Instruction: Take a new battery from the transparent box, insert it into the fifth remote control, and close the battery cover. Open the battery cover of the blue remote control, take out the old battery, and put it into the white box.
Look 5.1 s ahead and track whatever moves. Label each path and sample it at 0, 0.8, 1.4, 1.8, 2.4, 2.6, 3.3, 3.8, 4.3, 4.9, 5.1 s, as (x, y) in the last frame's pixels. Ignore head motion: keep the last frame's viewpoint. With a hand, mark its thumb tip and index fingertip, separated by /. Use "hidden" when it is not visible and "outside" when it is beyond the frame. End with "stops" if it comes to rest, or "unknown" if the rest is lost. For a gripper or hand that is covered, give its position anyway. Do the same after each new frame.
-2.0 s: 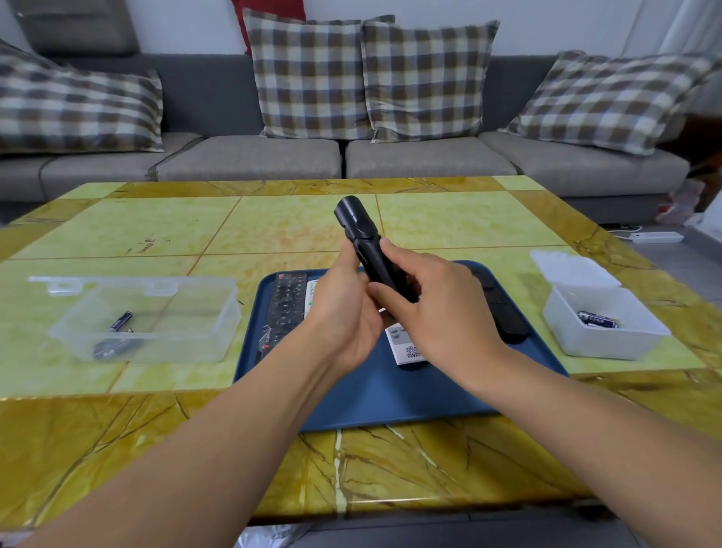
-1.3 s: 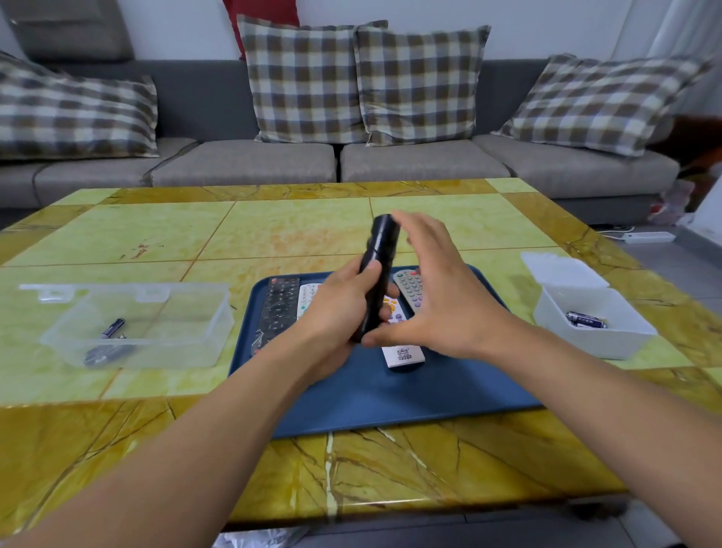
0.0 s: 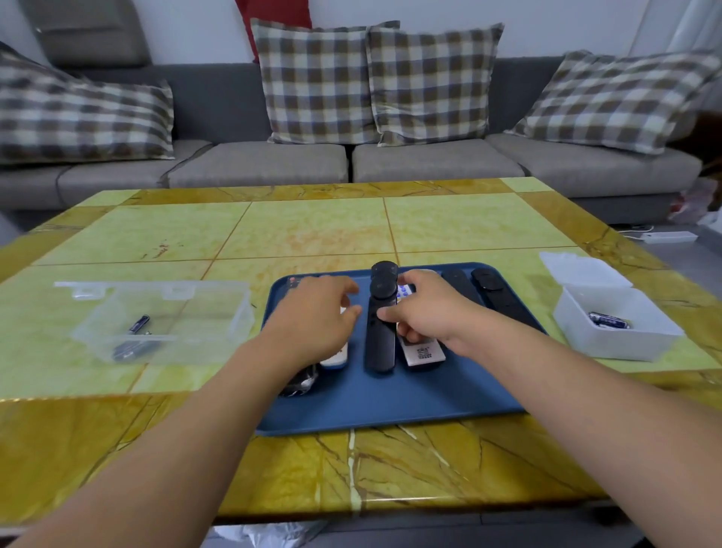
slim black remote: (382, 316) (387, 331) (392, 349) stops
blue and white remote: (336, 353) (323, 324) (338, 305) (382, 288) (382, 281) (383, 280) (385, 288) (369, 286) (377, 269) (378, 261) (373, 251)
blue battery cover: hidden hidden hidden hidden (397, 304) (398, 303) (401, 298) (446, 270) (437, 310) stops
dark blue battery: hidden hidden hidden hidden hidden hidden hidden (369, 299) (372, 288) (382, 281) (390, 277)
left hand: (357, 304)/(357, 288) (295, 325)/(291, 323) (352, 265)/(381, 293) (328, 217)/(391, 274) (366, 238)/(414, 254) (371, 244)/(416, 254) (365, 249)/(403, 263) (385, 277)/(400, 270) (376, 253)/(398, 266) (367, 243)/(399, 242) (367, 246)/(394, 252)
right hand: (381, 311)/(390, 282) (308, 350)/(338, 328) (376, 288)/(363, 268) (403, 306)/(411, 302) (402, 278)/(402, 256) (403, 267)/(397, 252) (396, 277)/(388, 257) (445, 265)/(448, 261) (450, 271)/(450, 255) (390, 273)/(389, 251) (391, 260)/(382, 249)

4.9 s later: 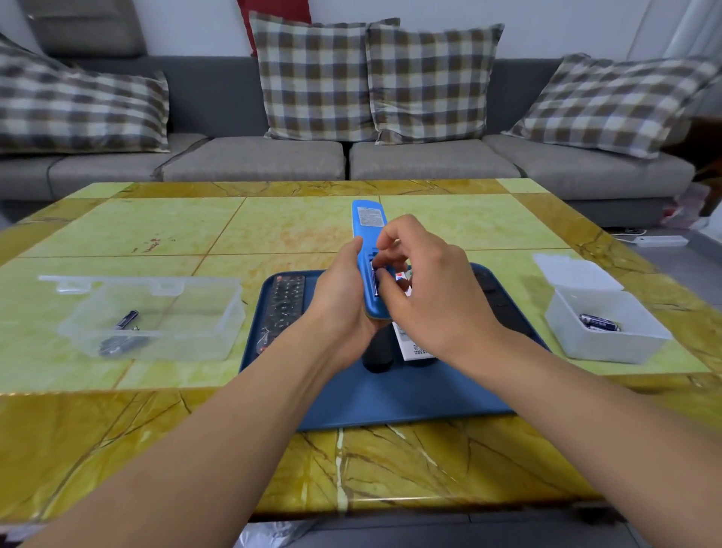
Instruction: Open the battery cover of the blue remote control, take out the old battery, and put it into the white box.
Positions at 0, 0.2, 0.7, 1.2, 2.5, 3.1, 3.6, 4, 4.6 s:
blue and white remote: (371, 259) (366, 249) (380, 254) (379, 254) (375, 304) (375, 306) (383, 309) (425, 309) (504, 326)
dark blue battery: (375, 279) (382, 275) (401, 265) (420, 255) hidden hidden hidden hidden (621, 286)
dark blue battery: hidden hidden hidden (381, 275) (377, 263) (385, 268) (391, 271) (440, 257) (632, 302)
left hand: (360, 241)/(392, 240) (360, 244)/(387, 250) (381, 262)/(396, 257) (364, 246)/(388, 252) (370, 242)/(398, 265) (363, 248)/(394, 269) (383, 260)/(405, 280) (415, 263)/(441, 281) (495, 271)/(529, 298)
right hand: (383, 271)/(381, 249) (383, 258)/(374, 247) (393, 263)/(381, 260) (420, 253)/(421, 235) (388, 252)/(390, 253) (389, 246)/(383, 247) (395, 256)/(391, 246) (434, 258)/(429, 252) (616, 281)/(618, 275)

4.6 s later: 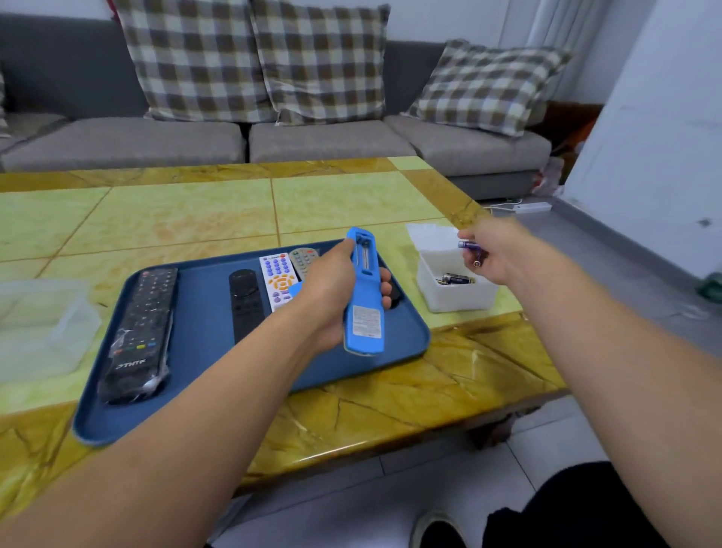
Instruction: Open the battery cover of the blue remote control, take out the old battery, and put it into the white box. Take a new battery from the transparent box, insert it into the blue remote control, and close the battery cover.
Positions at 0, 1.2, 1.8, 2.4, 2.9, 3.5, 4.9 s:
blue and white remote: (364, 292) outside outside outside outside (177, 277) (235, 301)
dark blue battery: hidden hidden hidden outside outside (213, 235) (263, 282)
dark blue battery: hidden hidden hidden hidden outside (236, 220) (268, 255)
left hand: (352, 241)/(382, 263) outside outside outside outside (229, 245)/(224, 235) (268, 257)/(264, 265)
right hand: (466, 242)/(464, 236) (15, 356)/outside outside outside outside (225, 238)/(221, 251) (259, 270)/(244, 262)

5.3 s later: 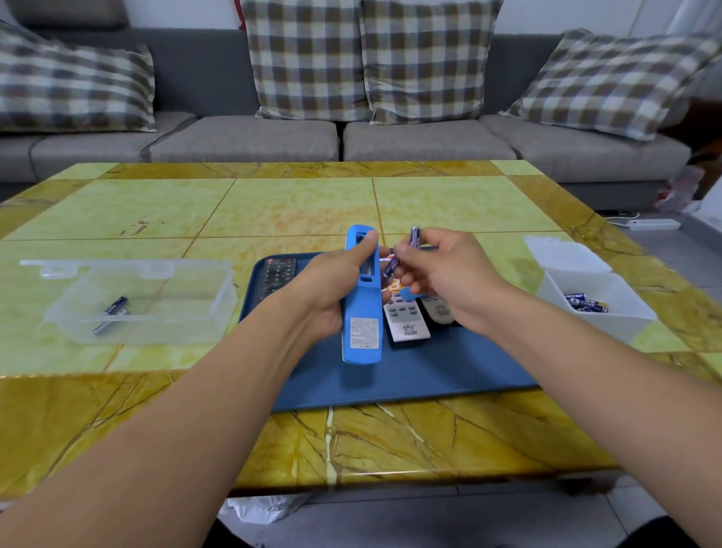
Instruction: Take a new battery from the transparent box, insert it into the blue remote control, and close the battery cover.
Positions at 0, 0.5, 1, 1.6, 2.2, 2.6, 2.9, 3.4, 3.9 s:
blue and white remote: (362, 295) (377, 303) (364, 306) (347, 292) (365, 305) (361, 294) (370, 295) (378, 300) (364, 290)
dark blue battery: (390, 268) (378, 265) (363, 261) (346, 257) (355, 254) (360, 253) (365, 251) (376, 261) (360, 247)
dark blue battery: (414, 238) (408, 229) (376, 281) (402, 255) (424, 240) (402, 242) (382, 258) (383, 263) (369, 247)
left hand: (379, 232)/(392, 259) (368, 231)/(402, 255) (353, 230)/(379, 259) (350, 223)/(370, 251) (376, 249)/(384, 256) (360, 240)/(381, 253) (361, 243)/(385, 259) (374, 247)/(398, 263) (371, 260)/(379, 256)
right hand: (397, 250)/(396, 254) (378, 237)/(393, 246) (365, 275)/(349, 245) (377, 252)/(354, 234) (417, 221)/(415, 244) (390, 238)/(388, 229) (372, 258)/(373, 257) (379, 247)/(384, 225) (423, 290)/(407, 273)

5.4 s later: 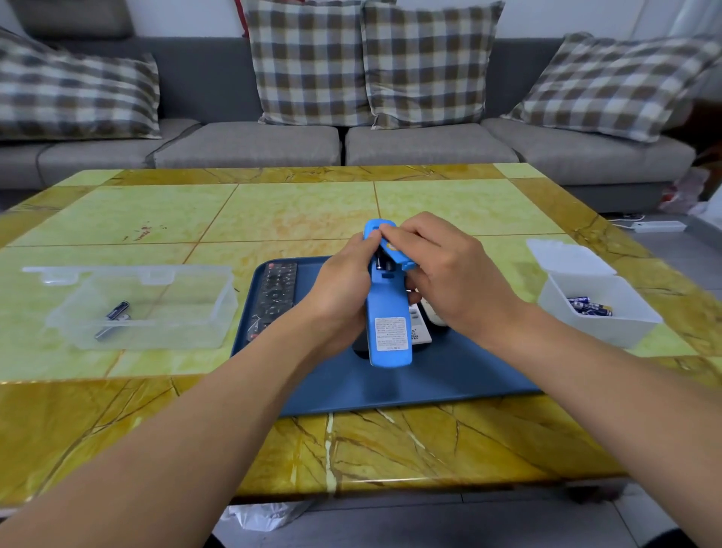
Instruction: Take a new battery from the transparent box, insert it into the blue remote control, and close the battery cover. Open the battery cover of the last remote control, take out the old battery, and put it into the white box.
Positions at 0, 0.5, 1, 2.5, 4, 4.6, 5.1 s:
blue and white remote: (387, 294) (384, 300) (385, 289) (305, 281) stops
plastic-wrapped black remote: (273, 298) (273, 298) (273, 298) (305, 240) (354, 266) (358, 251) (354, 241)
black battery cover: hidden hidden hidden hidden (387, 273) (431, 292) hidden
left hand: (379, 235)/(403, 243) (411, 251)/(410, 261) (394, 250)/(411, 257) (318, 225)/(341, 240) (366, 235)/(380, 256) (350, 215)/(390, 249) (351, 210)/(385, 236)
right hand: (412, 253)/(387, 229) (400, 260)/(377, 231) (387, 244)/(376, 213) (317, 264)/(335, 217) (369, 268)/(398, 245) (437, 240)/(446, 229) (374, 269)/(374, 254)

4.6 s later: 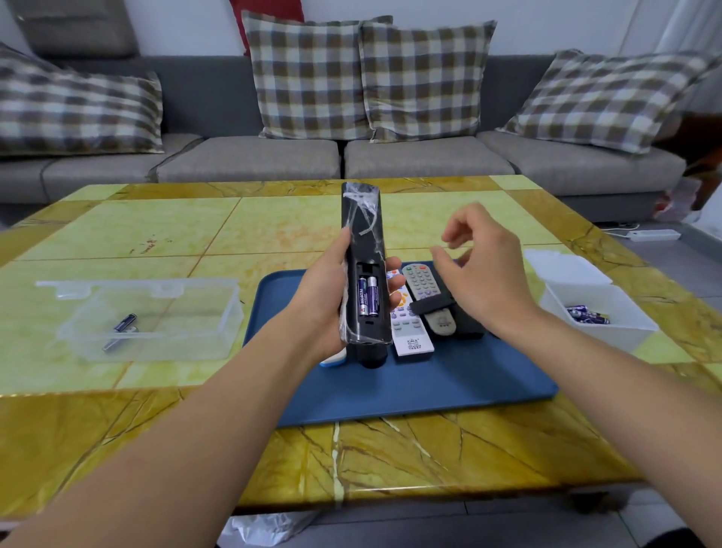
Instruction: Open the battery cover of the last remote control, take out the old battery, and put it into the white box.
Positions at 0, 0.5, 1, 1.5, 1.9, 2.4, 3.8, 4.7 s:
plastic-wrapped black remote: (365, 266) (363, 256) (351, 268) (353, 260) (355, 267) (379, 304) (384, 316) (449, 315)
dark blue battery: (373, 295) (378, 290) (382, 285) (386, 279) (384, 274) hidden (427, 250) (526, 253)
dark blue battery: (363, 295) (369, 299) (367, 296) (365, 293) (363, 291) (354, 320) hidden (535, 257)
left hand: (354, 229)/(392, 261) (354, 224)/(387, 249) (339, 233)/(366, 248) (334, 232)/(362, 250) (342, 236)/(374, 258) (389, 293)/(407, 289) (407, 283)/(418, 292) (470, 272)/(472, 284)
right hand: (437, 252)/(446, 242) (377, 281)/(378, 267) (373, 273)/(361, 278) (368, 270)/(366, 260) (382, 251)/(385, 241) (425, 295)/(395, 230) (405, 239)/(400, 226) (520, 252)/(515, 245)

